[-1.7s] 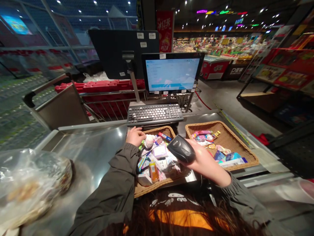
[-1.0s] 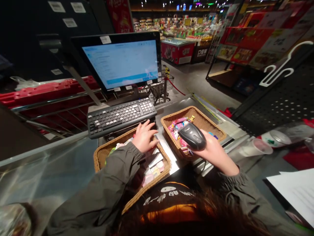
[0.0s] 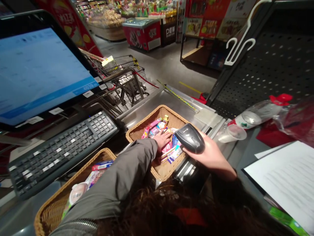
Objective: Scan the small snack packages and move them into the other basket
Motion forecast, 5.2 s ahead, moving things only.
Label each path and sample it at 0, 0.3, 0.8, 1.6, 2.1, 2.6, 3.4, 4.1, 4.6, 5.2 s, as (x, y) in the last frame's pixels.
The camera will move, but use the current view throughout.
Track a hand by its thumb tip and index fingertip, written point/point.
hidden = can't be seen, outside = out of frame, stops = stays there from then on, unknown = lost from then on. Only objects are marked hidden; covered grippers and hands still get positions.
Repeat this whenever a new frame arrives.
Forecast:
black handheld barcode scanner: (190, 138) (191, 137) (187, 141) (146, 168) (108, 202) (97, 219) (91, 221) (84, 223) (86, 224) (144, 166)
round snack cup with red lid: (167, 146) (166, 141) (159, 125) (109, 140) (79, 159) (67, 168) (67, 177) (79, 181) (88, 184) hidden
left hand: (162, 150)/(170, 141) (163, 147)/(169, 134) (159, 136)/(156, 117) (118, 154)/(96, 129) (91, 171)/(53, 153) (80, 181)/(34, 166) (75, 191)/(37, 177) (82, 196)/(61, 179) (91, 198)/(77, 183) (105, 189)/(101, 172)
right hand: (184, 148)/(187, 131) (185, 148)/(186, 133) (180, 151)/(183, 133) (144, 181)/(136, 158) (113, 210)/(91, 195) (102, 230)/(81, 210) (99, 233)/(78, 214) outside/(73, 219) outside/(75, 218) (141, 184)/(141, 160)

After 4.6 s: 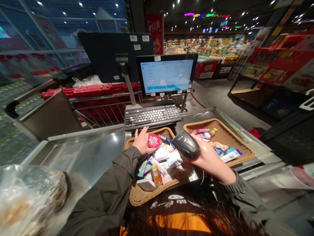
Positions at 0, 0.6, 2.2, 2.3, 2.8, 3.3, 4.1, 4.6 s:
black handheld barcode scanner: (186, 145) (222, 136) (257, 136) (256, 135) (240, 132) (233, 132) (216, 134) (210, 135)
flat pink snack box: hidden hidden (215, 143) (216, 137) (213, 113) (205, 105) (191, 106) (184, 110)
left hand: (156, 149)/(151, 136) (174, 146)/(173, 134) (212, 141)/(213, 140) (211, 133)/(210, 135) (204, 117)/(205, 119) (196, 112)/(196, 114) (182, 113)/(182, 116) (177, 116)/(177, 119)
right hand: (185, 154)/(182, 139) (217, 145)/(218, 133) (250, 141)/(252, 132) (248, 140)/(249, 131) (234, 138)/(236, 128) (228, 139)/(228, 127) (213, 140)/(212, 127) (206, 143)/(205, 130)

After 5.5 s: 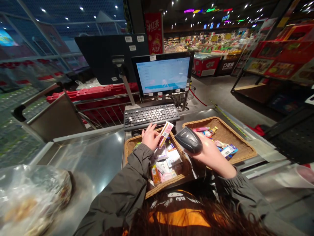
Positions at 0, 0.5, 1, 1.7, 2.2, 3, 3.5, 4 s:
black handheld barcode scanner: (188, 140) (186, 150) (218, 146) (263, 144) (258, 142) (228, 120) (203, 110) (184, 120)
flat pink snack box: (166, 132) (168, 155) hidden hidden hidden hidden (165, 169) (165, 169)
long white and purple snack pack: (227, 151) (227, 151) (227, 151) (227, 151) (230, 143) (206, 107) (173, 108) (159, 113)
left hand: (160, 136)/(160, 140) (161, 156)/(161, 160) (178, 155)/(179, 151) (220, 151)/(217, 148) (222, 150)/(218, 148) (196, 115)/(193, 119) (168, 114)/(167, 119) (157, 118)/(157, 123)
right hand: (187, 150)/(186, 134) (185, 159)/(182, 150) (212, 155)/(214, 141) (252, 147)/(258, 142) (249, 146)/(251, 140) (221, 128)/(223, 116) (199, 120)/(198, 105) (183, 131)/(179, 116)

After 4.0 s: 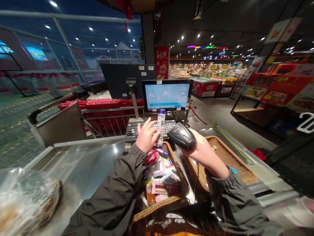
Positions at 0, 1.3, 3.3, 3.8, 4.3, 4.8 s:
black handheld barcode scanner: (182, 136) (177, 151) (253, 138) (248, 137) (221, 133) (182, 137)
long white and purple snack pack: (160, 128) (153, 161) (149, 170) stops
slim light blue candy pack: hidden (220, 170) hidden (228, 135) (190, 123) (164, 124)
left hand: (159, 132)/(158, 137) (151, 163)/(153, 164) unknown
right hand: (181, 146)/(178, 132) (177, 163)/(174, 151) (245, 144)/(248, 139) (239, 143)/(242, 138) (215, 141)/(216, 129) (181, 145)/(177, 133)

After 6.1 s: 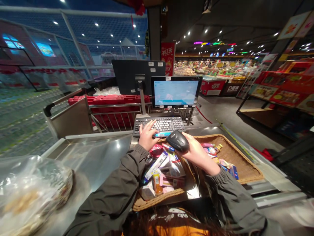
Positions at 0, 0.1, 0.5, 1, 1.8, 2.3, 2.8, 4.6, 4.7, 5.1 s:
black handheld barcode scanner: (178, 141) (178, 143) (178, 153) (184, 153) (257, 145) (259, 143) (258, 142) (245, 143) (245, 143) (235, 140)
slim light blue candy pack: (162, 134) (161, 138) (149, 158) (146, 160) (154, 155) (159, 152) (159, 152) (159, 152) (159, 152) hidden
red and blue candy pack: hidden hidden hidden hidden hidden hidden hidden hidden (225, 152) (209, 123)
left hand: (159, 137)/(159, 135) (158, 141)/(157, 139) (147, 160)/(145, 159) (148, 161)/(149, 156) (215, 163)/(221, 154) (223, 175)/(230, 162) (233, 173)/(233, 162) unknown
right hand: (175, 149)/(174, 138) (177, 152)/(174, 141) (179, 162)/(174, 145) (185, 162)/(182, 145) (248, 149)/(253, 141) (250, 148)/(254, 140) (250, 147)/(254, 138) (239, 149)/(241, 138) (239, 149)/(242, 138) (230, 146)/(235, 134)

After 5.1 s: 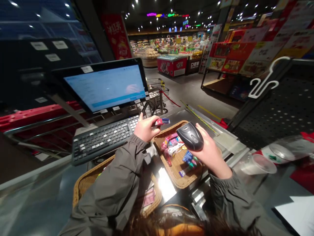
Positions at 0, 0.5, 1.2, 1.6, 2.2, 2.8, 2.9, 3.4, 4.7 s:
black handheld barcode scanner: (190, 136) (164, 149) (134, 178) (127, 186) (142, 181) (154, 176) (158, 174) (196, 147) (211, 135)
red and blue candy pack: (162, 122) (135, 133) (106, 152) (100, 159) (125, 175) (140, 174) (141, 174) hidden hidden
left hand: (157, 128)/(160, 121) (127, 140)/(131, 134) (100, 158)/(101, 155) (94, 164)/(96, 160) (119, 178)/(122, 174) (135, 167)/(141, 167) (135, 166)/(141, 164) (166, 162)/(168, 152) (185, 156)/(192, 150)
right hand: (186, 145)/(189, 129) (162, 160)/(159, 142) (137, 191)/(127, 170) (132, 199)/(118, 179) (143, 194)/(135, 179) (155, 189)/(150, 167) (158, 187)/(154, 165) (190, 158)/(193, 139) (206, 144)/(207, 130)

